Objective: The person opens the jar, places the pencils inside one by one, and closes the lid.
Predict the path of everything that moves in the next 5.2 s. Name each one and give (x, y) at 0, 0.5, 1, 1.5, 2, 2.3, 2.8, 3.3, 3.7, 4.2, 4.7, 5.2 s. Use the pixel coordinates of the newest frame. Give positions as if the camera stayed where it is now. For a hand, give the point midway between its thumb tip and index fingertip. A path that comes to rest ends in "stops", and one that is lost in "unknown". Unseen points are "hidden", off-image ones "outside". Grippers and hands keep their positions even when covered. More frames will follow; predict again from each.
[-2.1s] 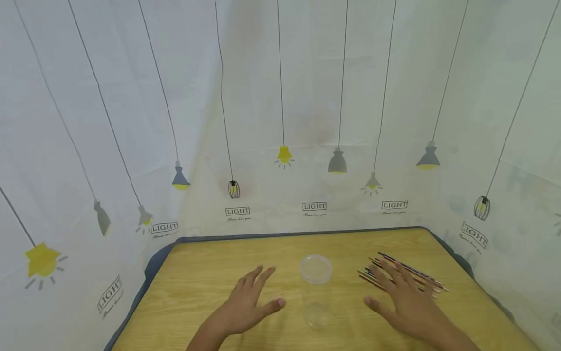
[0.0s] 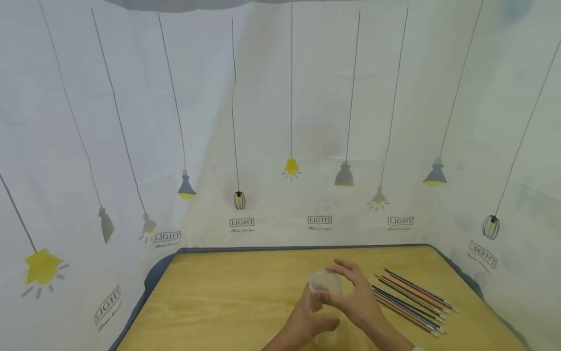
right hand: (320, 275) (319, 276) (319, 277) (320, 272) (321, 274) (322, 271) (322, 268) (324, 267) (323, 264) (323, 266) (325, 265) (320, 272)

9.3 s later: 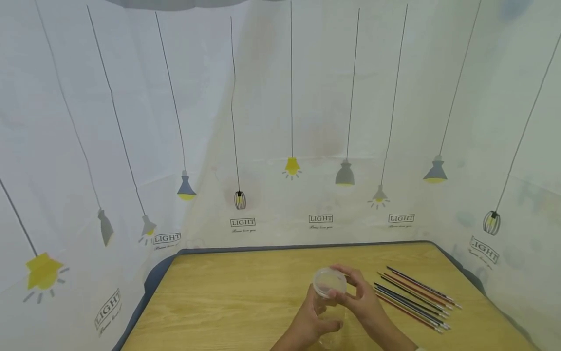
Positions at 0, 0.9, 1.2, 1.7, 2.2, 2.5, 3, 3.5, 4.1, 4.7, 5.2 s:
translucent round jar lid: (330, 283) (330, 282) (329, 283) (329, 282) (330, 282) (330, 283) (330, 282) (330, 282) (330, 283) (330, 280) (342, 274)
right hand: (329, 274) (329, 271) (329, 272) (328, 273) (327, 272) (328, 270) (326, 272) (327, 271) (327, 273) (328, 268) (339, 266)

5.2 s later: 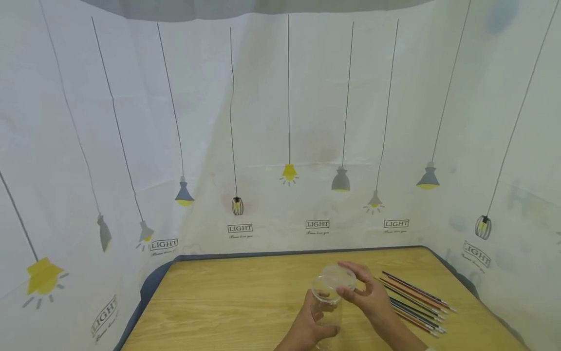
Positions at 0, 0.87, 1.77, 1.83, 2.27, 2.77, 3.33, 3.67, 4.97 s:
translucent round jar lid: (338, 278) (413, 305) hidden hidden hidden hidden hidden hidden hidden
red-orange pencil: (406, 317) (406, 317) (406, 317) (406, 317) (406, 317) (406, 317) (406, 317) (406, 317) (391, 311)
right hand: (336, 270) (405, 292) unknown

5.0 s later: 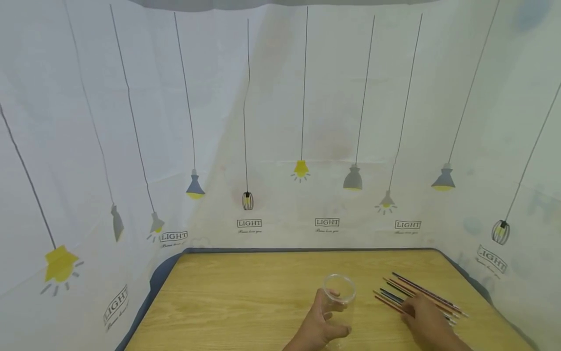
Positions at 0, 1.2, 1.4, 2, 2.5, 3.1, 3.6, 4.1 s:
red-orange pencil: (404, 314) (403, 312) (403, 312) (400, 305) (396, 292) (390, 281) (383, 273) (374, 264)
left hand: (341, 304) (341, 305) (341, 305) (341, 305) (341, 305) (341, 305) (342, 300) (348, 292)
right hand: (395, 308) (398, 311) (398, 312) (394, 301) (388, 287) (382, 273) (376, 265) (368, 255)

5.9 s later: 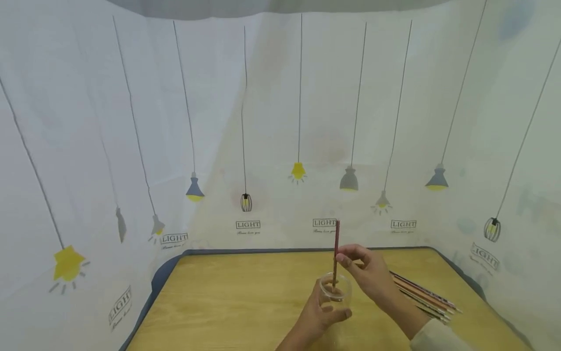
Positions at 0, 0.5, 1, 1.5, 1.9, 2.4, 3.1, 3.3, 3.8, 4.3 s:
red-orange pencil: (336, 256) (334, 308) stops
right hand: (334, 251) (335, 251) (343, 250) (355, 253) (360, 257) (370, 266) (386, 276) (391, 281) (405, 301) (409, 309)

